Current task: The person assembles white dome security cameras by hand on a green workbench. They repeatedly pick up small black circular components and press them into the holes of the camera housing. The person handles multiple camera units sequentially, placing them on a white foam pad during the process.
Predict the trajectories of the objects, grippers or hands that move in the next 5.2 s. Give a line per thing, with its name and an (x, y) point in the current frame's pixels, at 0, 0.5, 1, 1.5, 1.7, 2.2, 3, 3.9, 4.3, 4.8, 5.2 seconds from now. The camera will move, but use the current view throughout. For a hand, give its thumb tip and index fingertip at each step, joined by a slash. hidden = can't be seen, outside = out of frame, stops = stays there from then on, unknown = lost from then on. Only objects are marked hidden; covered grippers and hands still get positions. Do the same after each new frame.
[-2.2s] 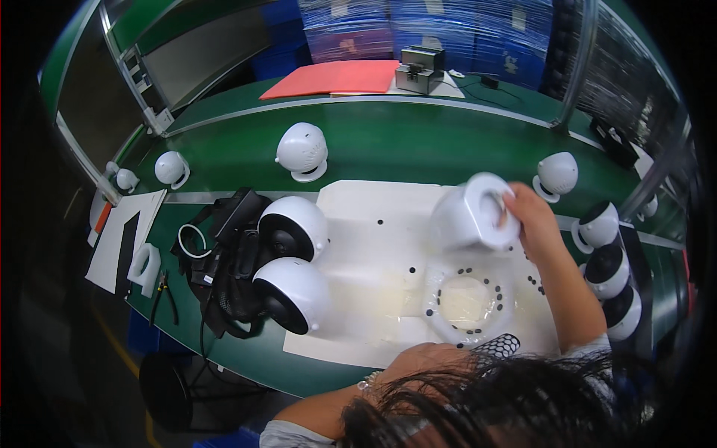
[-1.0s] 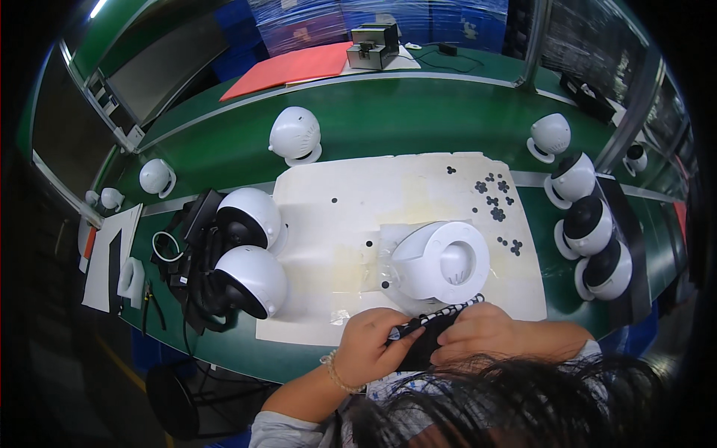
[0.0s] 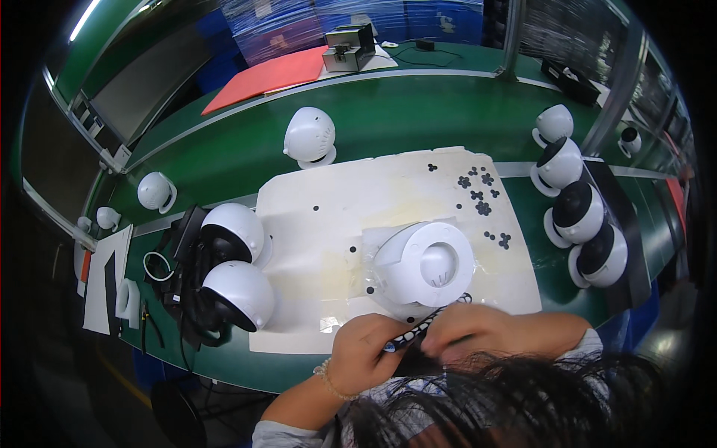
white dome camera: (423, 264) (424, 267) (423, 264) (414, 265) (414, 265) (419, 264) (427, 264) (437, 259) (437, 258) (437, 257) (425, 133)
black adhesive pad sheet: (423, 336) (434, 331) (434, 331) (432, 334) (431, 335) (432, 338) (432, 341) (436, 331) (436, 331) (436, 332) (442, 331)
left hand: (398, 346)/(407, 328) (405, 352)/(412, 329) (400, 352)/(413, 326) (404, 350)/(415, 326) (405, 348)/(413, 325) (401, 341)/(411, 322) (416, 336)/(405, 328) (411, 339)/(403, 329) (412, 337)/(402, 328) (412, 337)/(403, 329) (411, 353)/(415, 333)
right hand: (439, 349)/(414, 329) (461, 242)/(456, 190) (457, 249)/(457, 201) (432, 260)/(422, 217) (435, 267)/(422, 236) (446, 299)/(446, 296) (447, 324)/(448, 308) (471, 283)/(471, 277) (469, 283)/(471, 279) (469, 283)/(463, 261) (442, 150)/(436, 140)

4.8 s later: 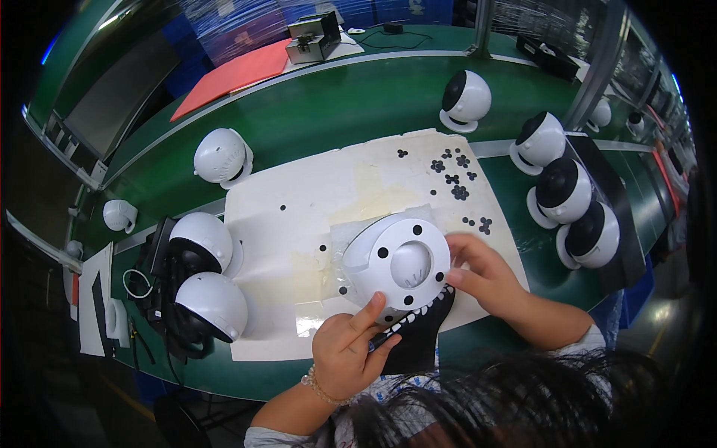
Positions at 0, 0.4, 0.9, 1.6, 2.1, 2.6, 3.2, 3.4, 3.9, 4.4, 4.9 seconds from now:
white dome camera: (397, 261) (374, 118) (403, 84) stops
white dome camera: (465, 100) (465, 100) (495, 99) (392, 254) (395, 254) (395, 254) (395, 254) (395, 254) (395, 254) (394, 256) (396, 268)
black adhesive pad sheet: (416, 330) (423, 329) (437, 328) (407, 340) (390, 339) (390, 332) (386, 333) (395, 337) (393, 356) (413, 323) (404, 333)
left hand: (391, 338)/(380, 330) (393, 352)/(394, 333) (390, 363)/(412, 335) (385, 351)/(390, 329) (374, 336)/(370, 322) (372, 332)/(364, 322) (369, 331)/(361, 323) (383, 340)/(379, 318) (385, 345)/(380, 330) (390, 343)/(395, 317) (380, 350)/(387, 329)
right hand: (446, 278)/(439, 254) (409, 135)/(402, 125) (463, 122)/(486, 114) (404, 228)/(397, 206) (430, 318)/(424, 308) (449, 309)/(444, 309) (452, 308)/(443, 306) (426, 332)/(429, 304) (387, 359)/(360, 358) (430, 230)/(429, 166) (432, 234)/(429, 165)

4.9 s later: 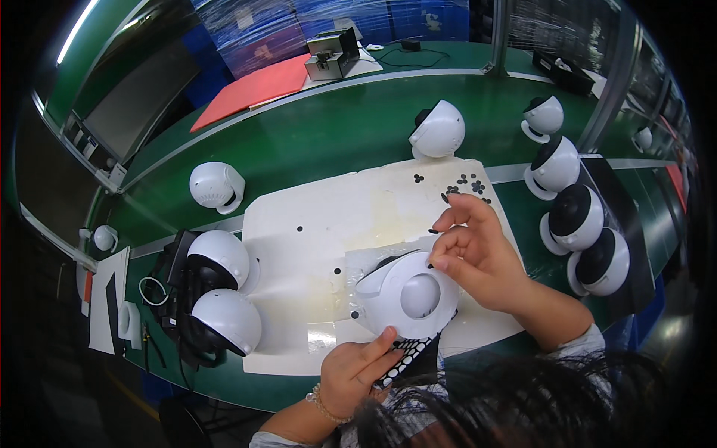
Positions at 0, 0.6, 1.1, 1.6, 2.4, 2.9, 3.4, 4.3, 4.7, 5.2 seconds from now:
white dome camera: (408, 293) (397, 297) (387, 301) (392, 301) (396, 303) (403, 302) (406, 300) (429, 183) (566, 127) (566, 127)
white dome camera: (216, 186) (216, 186) (216, 186) (216, 186) (216, 186) (216, 186) (216, 186) (216, 186) (216, 186) (365, 133)
black adhesive pad sheet: (412, 355) (414, 356) (413, 356) (413, 359) (417, 357) (412, 358) (419, 351) (417, 353) (436, 343) (437, 345)
left hand: (388, 370)/(397, 350) (392, 374)/(398, 347) (394, 371)/(399, 348) (387, 366)/(395, 350) (402, 360)/(392, 354) (400, 358)/(389, 353) (400, 358)/(389, 353) (396, 368)/(389, 360) (394, 376)/(404, 357) (393, 376)/(416, 350)
right hand: (443, 264)/(444, 197) (411, 283)/(400, 233) (412, 292)/(396, 269) (426, 326)/(428, 322) (431, 346)/(432, 327) (442, 344)/(442, 341) (452, 309)/(451, 304) (463, 191)/(457, 183) (429, 168)/(431, 163) (398, 128)/(404, 121)

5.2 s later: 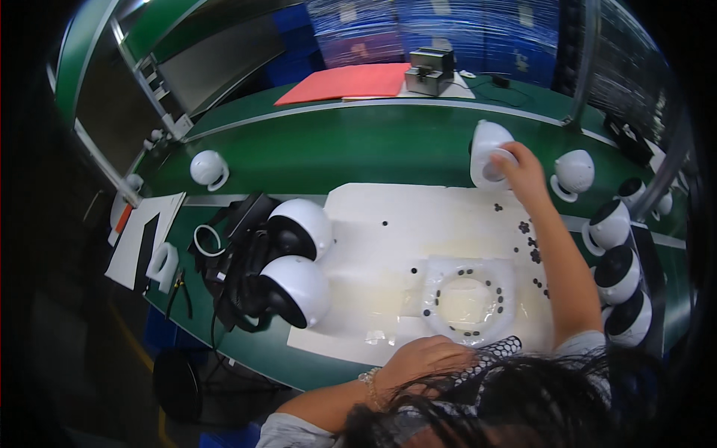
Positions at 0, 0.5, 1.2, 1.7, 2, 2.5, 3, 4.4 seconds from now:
white dome camera: (493, 155) (489, 294) (492, 293) (492, 293) (492, 293) (489, 299) (492, 296) (485, 297)
black adhesive pad sheet: (488, 356) (469, 359) (461, 356) (458, 354) (456, 359) (472, 356) (471, 358) (467, 360)
left hand: (439, 379)/(472, 356) (449, 364)/(456, 344) (438, 349)/(433, 341) (438, 347)/(429, 341) (441, 354)/(436, 342) (441, 370)/(459, 353) (441, 373)/(455, 352) (444, 364)/(457, 352)
right hand: (495, 157)/(499, 152) (517, 277)/(512, 266) (508, 350)/(509, 346) (525, 341)/(530, 332) (490, 364)/(481, 358) (522, 273)/(531, 215) (517, 283)/(523, 239) (496, 335)/(496, 333)

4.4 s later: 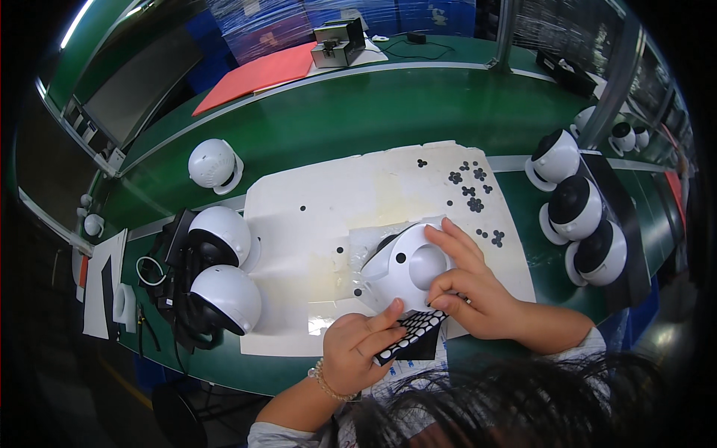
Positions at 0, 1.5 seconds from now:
right hand: (437, 304)/(437, 302) (465, 284)/(460, 273)

